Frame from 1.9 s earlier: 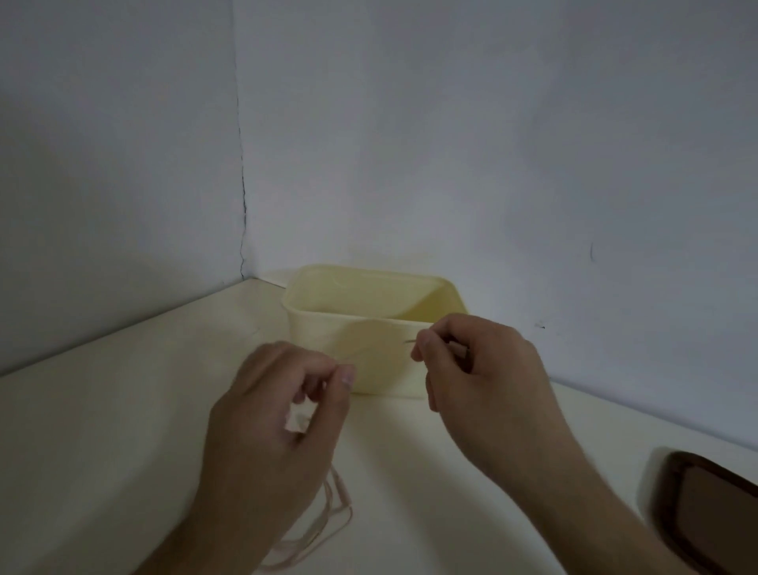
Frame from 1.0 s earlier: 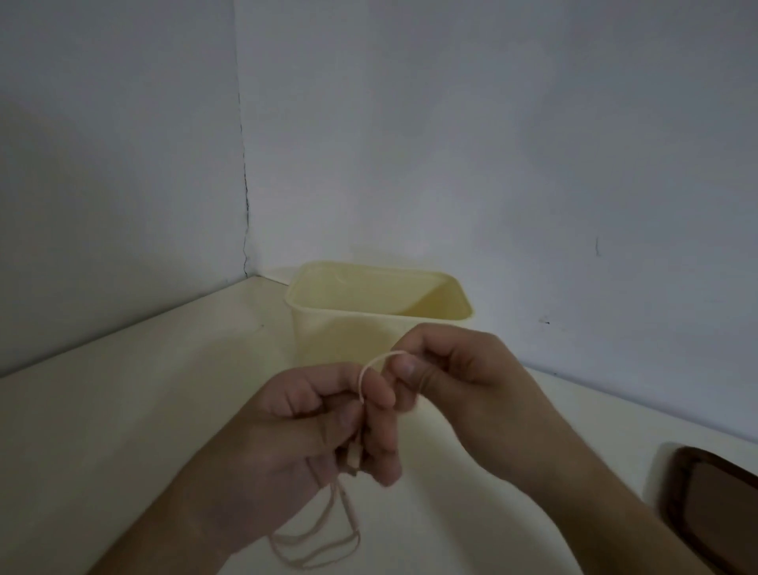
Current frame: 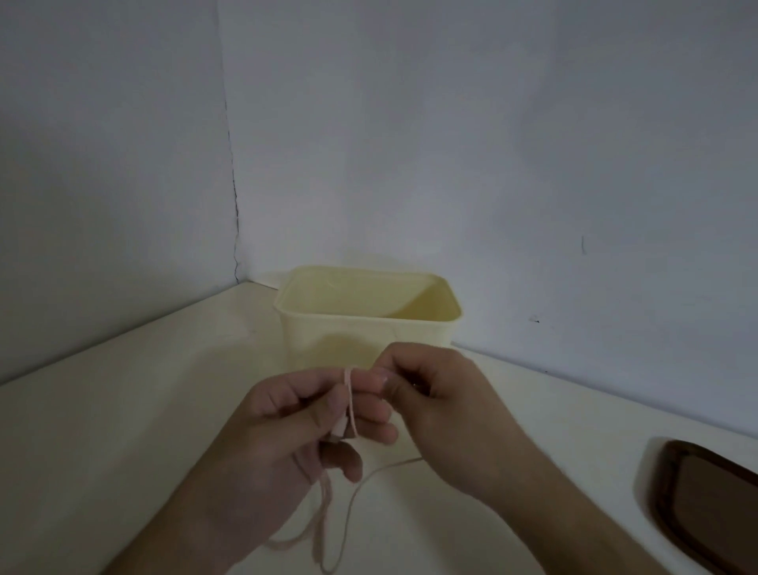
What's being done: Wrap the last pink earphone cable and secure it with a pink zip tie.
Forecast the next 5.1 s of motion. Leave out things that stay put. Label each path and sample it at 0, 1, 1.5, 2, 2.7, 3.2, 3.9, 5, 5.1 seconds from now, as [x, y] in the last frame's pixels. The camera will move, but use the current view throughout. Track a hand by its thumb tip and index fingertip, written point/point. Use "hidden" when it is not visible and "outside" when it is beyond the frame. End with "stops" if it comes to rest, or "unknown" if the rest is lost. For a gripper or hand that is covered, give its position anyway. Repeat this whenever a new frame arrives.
pink earphone cable: [348, 427] [326, 392] [353, 414] [330, 366] [354, 388] [363, 416] [377, 429] [333, 359] [340, 372]
left hand: [356, 402]/[381, 390] [326, 373]/[346, 351] [364, 399]/[386, 397] [337, 376]/[350, 348] [357, 390]/[383, 392] [366, 406]/[391, 402] [371, 416]/[399, 434] [319, 365]/[356, 339] [340, 374]/[363, 358]
right hand: [380, 380]/[384, 407] [352, 415]/[354, 442] [396, 360]/[396, 395] [347, 444]/[348, 472] [349, 425]/[360, 451] [382, 375]/[389, 407] [384, 374]/[401, 406] [360, 414]/[374, 446] [360, 409]/[371, 439]

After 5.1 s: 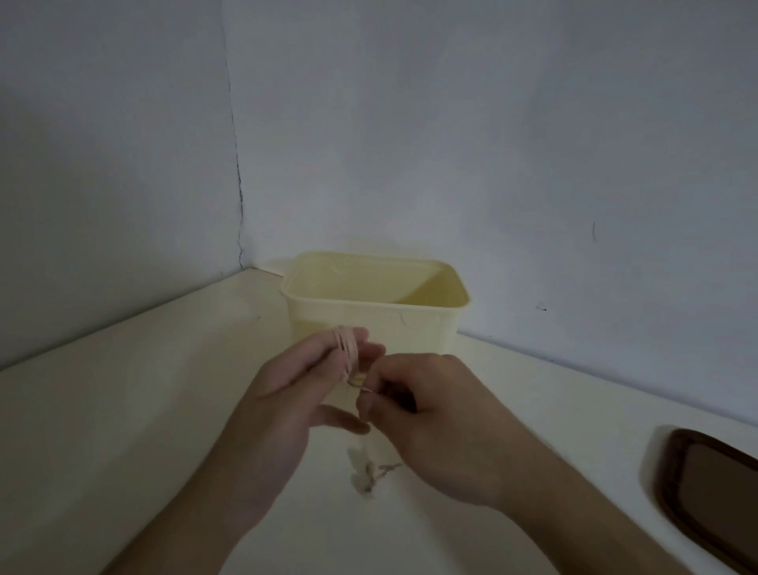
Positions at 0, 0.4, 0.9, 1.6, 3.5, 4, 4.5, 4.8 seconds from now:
pink earphone cable: [348, 356] [352, 393] [355, 366] [342, 408] [247, 424] [257, 417] [269, 409] [383, 391]
pink cable tie: hidden hidden hidden hidden outside outside [234, 361] [405, 352]
left hand: [349, 357]/[371, 342] [351, 367]/[383, 399] [359, 360]/[382, 370] [366, 372]/[364, 420] [238, 404]/[247, 403] unknown
right hand: [368, 392]/[379, 422] [396, 355]/[403, 381] [368, 393]/[361, 413] [363, 385]/[367, 396] [191, 389]/[162, 393] outside [247, 383]/[261, 368] [400, 369]/[411, 363]

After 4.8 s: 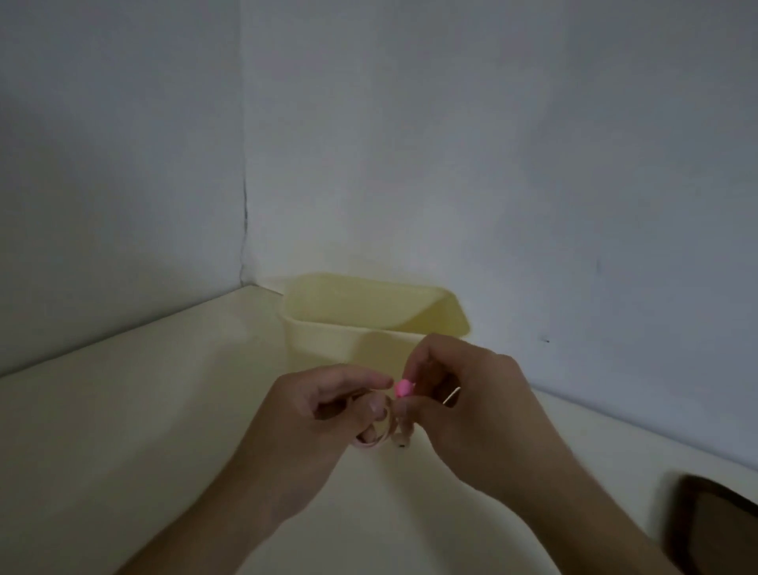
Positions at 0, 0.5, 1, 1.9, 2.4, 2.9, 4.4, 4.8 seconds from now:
pink earphone cable: [379, 427] [376, 471] [363, 441] [371, 440] [386, 430] [378, 436] [389, 444] [379, 441]
pink cable tie: [404, 388] [386, 428] [432, 343] [389, 440] [405, 435] hidden [385, 413] [385, 420]
left hand: [373, 406]/[387, 392] [383, 432]/[390, 427] [351, 414]/[364, 408] [365, 417]/[384, 413] [373, 420]/[386, 407] [372, 421]/[375, 411] [382, 428]/[396, 391] [371, 424]/[391, 395]
right hand: [398, 404]/[410, 399] [391, 442]/[396, 437] [437, 351]/[422, 364] [362, 424]/[372, 411] [374, 414]/[398, 431] [383, 424]/[391, 413] [400, 404]/[403, 403] [406, 434]/[371, 428]

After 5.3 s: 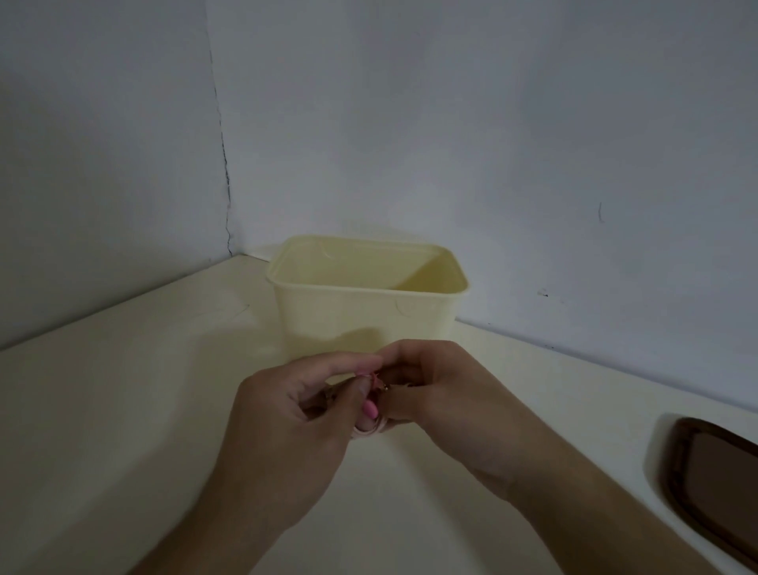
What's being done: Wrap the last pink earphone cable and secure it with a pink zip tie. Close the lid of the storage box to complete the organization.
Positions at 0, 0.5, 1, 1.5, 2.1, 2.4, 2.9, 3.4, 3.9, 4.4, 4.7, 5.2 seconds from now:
pink earphone cable: [370, 409] [359, 404] [369, 408] [370, 411] [367, 409] [371, 408] [387, 406] [384, 383] [455, 306] [393, 342] hidden hidden
pink cable tie: [370, 403] [354, 379] [373, 366] [376, 370] [368, 368] [374, 368] [390, 364] [397, 339] [478, 266] [380, 332] hidden hidden
pale yellow storage box: [367, 299] [367, 299] [367, 299] [367, 299] [367, 299] [367, 299] [367, 299] [367, 299] [366, 315] [374, 344] [378, 343] [404, 346]
brown box lid: [717, 485] [717, 485] [717, 485] [717, 485] [717, 485] [717, 485] [717, 485] [717, 485] [717, 485] [717, 485] [717, 485] outside
left hand: [360, 381]/[378, 358] [349, 376]/[363, 352] [362, 381]/[374, 365] [367, 387]/[364, 336] [360, 384]/[373, 361] [364, 385]/[375, 351] [370, 387]/[378, 381] [368, 368]/[367, 341] [333, 337]/[327, 321] [326, 379]/[328, 354] [325, 358]/[327, 339] [396, 434]/[411, 409]
right hand: [377, 405]/[359, 382] [359, 395]/[378, 356] [378, 368]/[383, 373] [378, 382]/[371, 369] [372, 377]/[376, 373] [376, 375]/[373, 366] [399, 364]/[401, 364] [393, 342]/[400, 360] [474, 272]/[469, 293] [429, 284]/[401, 273] [512, 299]/[487, 282] [717, 522]/[702, 520]

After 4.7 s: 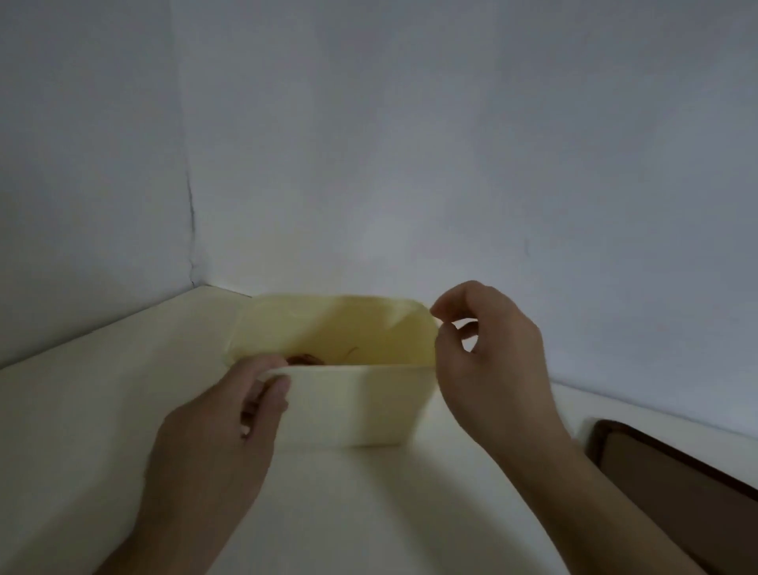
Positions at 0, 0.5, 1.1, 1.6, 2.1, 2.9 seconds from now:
pale yellow storage box: [338, 371] [359, 373] [359, 373] [359, 373] [359, 373] [352, 385]
brown box lid: [687, 492] outside outside [368, 266] [360, 315] [357, 323]
left hand: [291, 386]/[292, 369] [355, 451]/[367, 427] [425, 476]/[458, 417] [282, 270]/[260, 241] [271, 307]/[289, 303] [268, 327]/[290, 306]
right hand: [450, 329]/[428, 315] [622, 508]/[611, 508] [482, 501]/[449, 470] [492, 286]/[487, 261] [456, 313]/[449, 330] [444, 324]/[428, 304]

